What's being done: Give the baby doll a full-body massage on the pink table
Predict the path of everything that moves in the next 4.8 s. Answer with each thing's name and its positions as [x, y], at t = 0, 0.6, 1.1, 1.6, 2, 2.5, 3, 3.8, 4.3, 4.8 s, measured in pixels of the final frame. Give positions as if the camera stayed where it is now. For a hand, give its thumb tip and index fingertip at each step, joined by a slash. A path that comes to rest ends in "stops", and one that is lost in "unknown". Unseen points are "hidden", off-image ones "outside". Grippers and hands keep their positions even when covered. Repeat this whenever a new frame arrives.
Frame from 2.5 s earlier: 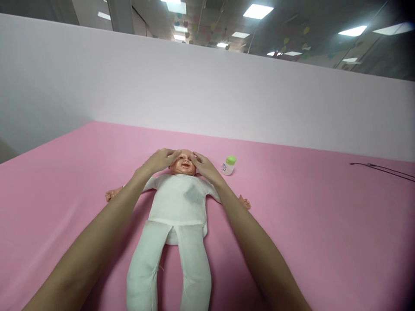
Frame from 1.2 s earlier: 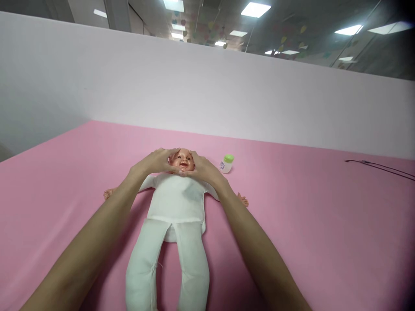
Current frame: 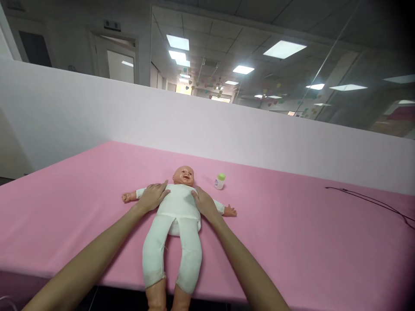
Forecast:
left hand: [168, 190]/[168, 183] [142, 202]/[133, 201] [145, 175]/[139, 173] [159, 180]/[155, 179] [163, 187]/[164, 180] [166, 192]/[171, 189] [163, 188]/[163, 181] [160, 187]/[157, 182] [164, 188]/[162, 185] [166, 192]/[165, 187]
right hand: [193, 190]/[192, 189] [225, 200]/[231, 212] [220, 186]/[221, 197] [207, 192]/[213, 186] [200, 192]/[202, 185] [195, 200]/[192, 194] [202, 193]/[202, 190] [208, 188]/[206, 190] [197, 198]/[196, 195] [196, 205]/[195, 200]

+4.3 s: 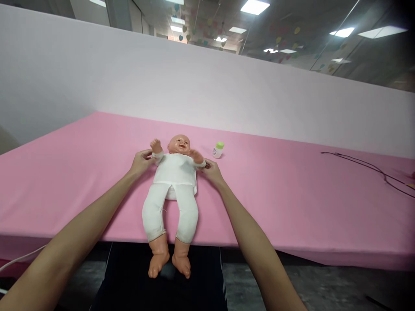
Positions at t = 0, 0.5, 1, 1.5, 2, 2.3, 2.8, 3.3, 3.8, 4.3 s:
left hand: [162, 157]/[160, 154] [164, 161]/[163, 157] [153, 151]/[150, 155] [164, 160]/[162, 156] [160, 156]/[157, 154] [166, 161]/[165, 156] [156, 152]/[155, 152] [160, 154]/[158, 152] [166, 162]/[164, 157] [152, 150]/[150, 156]

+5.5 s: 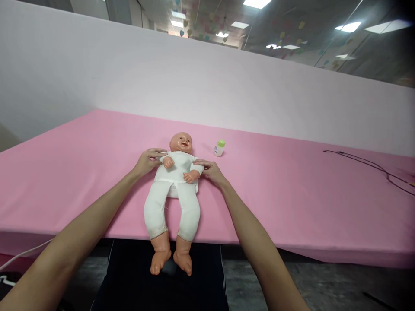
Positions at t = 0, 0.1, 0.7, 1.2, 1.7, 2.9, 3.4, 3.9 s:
left hand: [168, 161]/[167, 156] [167, 159]/[166, 154] [139, 148]/[124, 138] [139, 152]/[140, 154] [170, 147]/[173, 141] [198, 124]/[220, 134] [176, 127]/[199, 122] [175, 134]/[195, 122]
right hand: [196, 170]/[194, 164] [197, 169]/[194, 162] [215, 151]/[216, 155] [217, 161]/[219, 160] [218, 155]/[215, 152] [203, 146]/[207, 132] [178, 157]/[188, 124] [169, 168]/[179, 133]

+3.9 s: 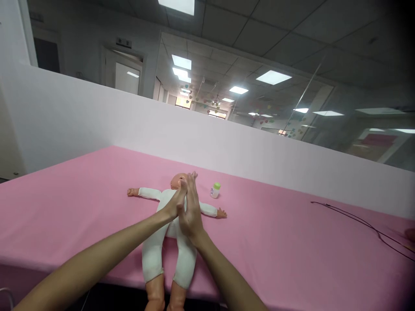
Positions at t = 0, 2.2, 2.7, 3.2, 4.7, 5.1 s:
left hand: [183, 177]/[196, 168] [157, 182]/[153, 184] [168, 180]/[163, 186] [158, 199]/[159, 195] [162, 191]/[162, 192] [160, 198]/[160, 195]

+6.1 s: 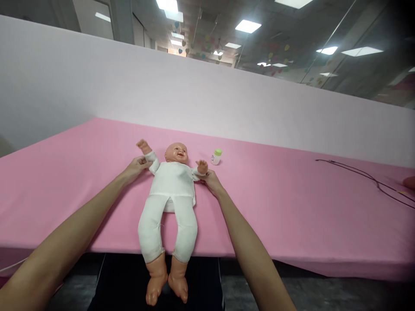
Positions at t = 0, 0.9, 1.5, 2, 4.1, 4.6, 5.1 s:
left hand: [154, 162]/[155, 162] [151, 162]/[149, 157] [138, 159]/[128, 152] [165, 152]/[167, 145] [151, 151]/[185, 148] [182, 173]/[176, 165] [170, 183]/[164, 172]
right hand: [195, 175]/[195, 172] [198, 175]/[197, 169] [217, 169]/[221, 167] [226, 161]/[228, 158] [169, 169]/[176, 148] [173, 180]/[172, 166] [179, 186]/[184, 174]

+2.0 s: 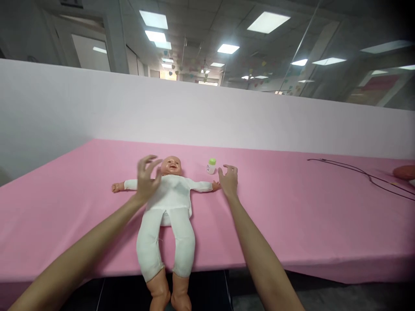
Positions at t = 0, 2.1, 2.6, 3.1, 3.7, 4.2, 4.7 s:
left hand: [159, 166]/[161, 159] [145, 166]/[177, 160] [177, 185]/[172, 177] [166, 196]/[160, 185] [165, 186]/[157, 178] [175, 183]/[166, 175] [176, 201]/[171, 187]
right hand: [219, 169]/[221, 166] [162, 182]/[169, 161] [169, 192]/[168, 178] [176, 198]/[180, 185] [175, 188]/[182, 178] [172, 184]/[177, 175] [170, 200]/[174, 186]

